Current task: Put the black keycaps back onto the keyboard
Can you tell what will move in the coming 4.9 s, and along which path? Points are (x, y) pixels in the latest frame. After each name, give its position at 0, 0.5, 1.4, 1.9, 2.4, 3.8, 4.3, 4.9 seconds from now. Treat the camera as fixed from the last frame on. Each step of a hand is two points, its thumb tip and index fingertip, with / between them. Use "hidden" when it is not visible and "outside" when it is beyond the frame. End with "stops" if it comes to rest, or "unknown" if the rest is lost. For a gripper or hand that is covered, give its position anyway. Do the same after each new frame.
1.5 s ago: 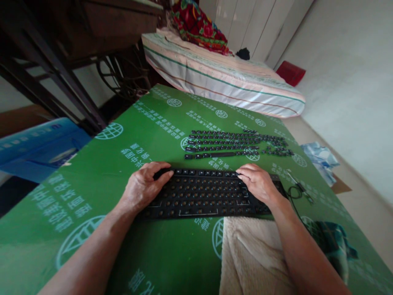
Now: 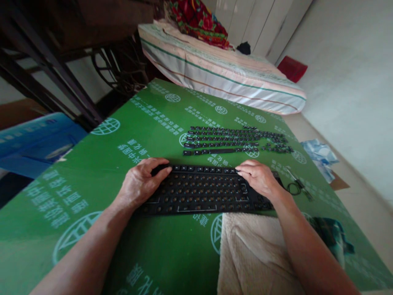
wire keycap puller with black handle: (299, 183) (299, 183) (299, 183) (299, 183) (299, 183) (297, 179) (303, 167) (255, 194)
right hand: (239, 172)/(234, 172) (240, 174)/(233, 170) (237, 179)/(234, 169) (238, 178)/(236, 168) (237, 177)/(235, 169) (292, 171)/(295, 169) (300, 162)/(300, 162) (261, 189)/(264, 189)

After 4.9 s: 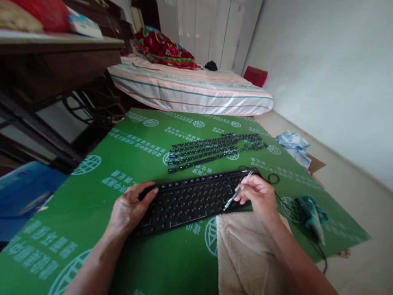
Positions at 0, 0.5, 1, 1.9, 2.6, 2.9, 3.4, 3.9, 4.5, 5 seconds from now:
wire keycap puller with black handle: (236, 193) (231, 198) (232, 201) (230, 206) (229, 207) (228, 207) (228, 209) (229, 213) (235, 213) (219, 226)
left hand: (156, 189)/(155, 187) (157, 190)/(156, 187) (158, 191)/(157, 187) (158, 189)/(157, 187) (158, 190)/(158, 188) (158, 190)/(158, 187) (158, 190)/(157, 187) (159, 190)/(158, 187) (159, 190)/(157, 186) (196, 238)/(200, 221)
right hand: (240, 188)/(242, 187) (238, 190)/(240, 189) (241, 195)/(241, 195) (242, 205)/(239, 203) (241, 207)/(237, 206) (241, 206)/(237, 207) (242, 211)/(236, 213) (243, 218)/(237, 215) (248, 209)/(248, 209) (234, 223)/(232, 222)

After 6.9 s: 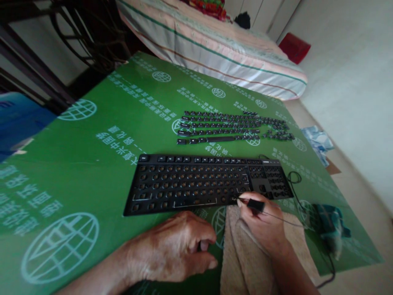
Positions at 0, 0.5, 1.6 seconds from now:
wire keycap puller with black handle: (256, 206) (252, 209) (249, 212)

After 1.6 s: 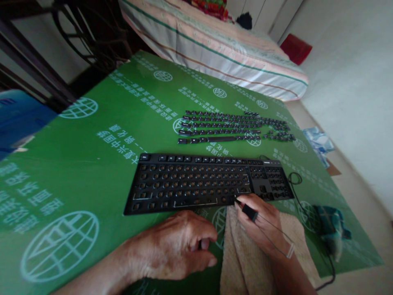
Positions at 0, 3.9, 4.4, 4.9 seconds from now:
black keycap: hidden (241, 112) (240, 112) (240, 141)
right hand: (242, 205)/(236, 201) (242, 113)/(239, 112) (241, 112)/(239, 113) (241, 143)/(243, 147)

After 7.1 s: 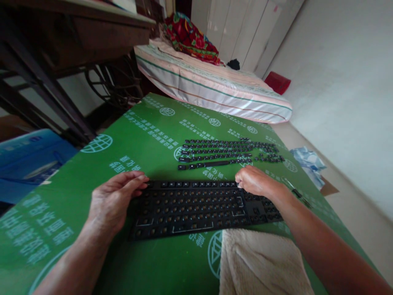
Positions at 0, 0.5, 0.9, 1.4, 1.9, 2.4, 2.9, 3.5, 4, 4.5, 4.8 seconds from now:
right hand: (242, 186)/(245, 190) (242, 186)/(244, 191) (239, 186)/(241, 190) (240, 185)/(237, 187) (242, 189)/(238, 184) (239, 191)/(237, 184) (238, 191)/(237, 185) (240, 190)/(237, 184) (239, 190)/(237, 183) (235, 193)/(232, 185) (231, 195)/(229, 185)

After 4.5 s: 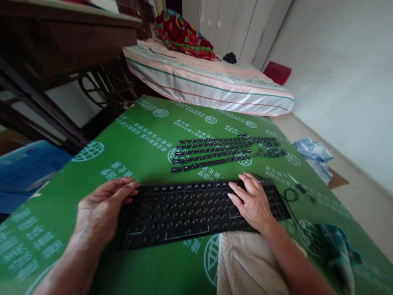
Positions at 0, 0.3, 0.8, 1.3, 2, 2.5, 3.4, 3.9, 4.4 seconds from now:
right hand: (232, 194)/(230, 185) (228, 196)/(225, 185) (221, 199)/(219, 187) (213, 201)/(210, 187) (203, 203)/(202, 189) (194, 208)/(192, 190) (174, 213)/(173, 194) (161, 216)/(164, 195) (154, 217)/(155, 196)

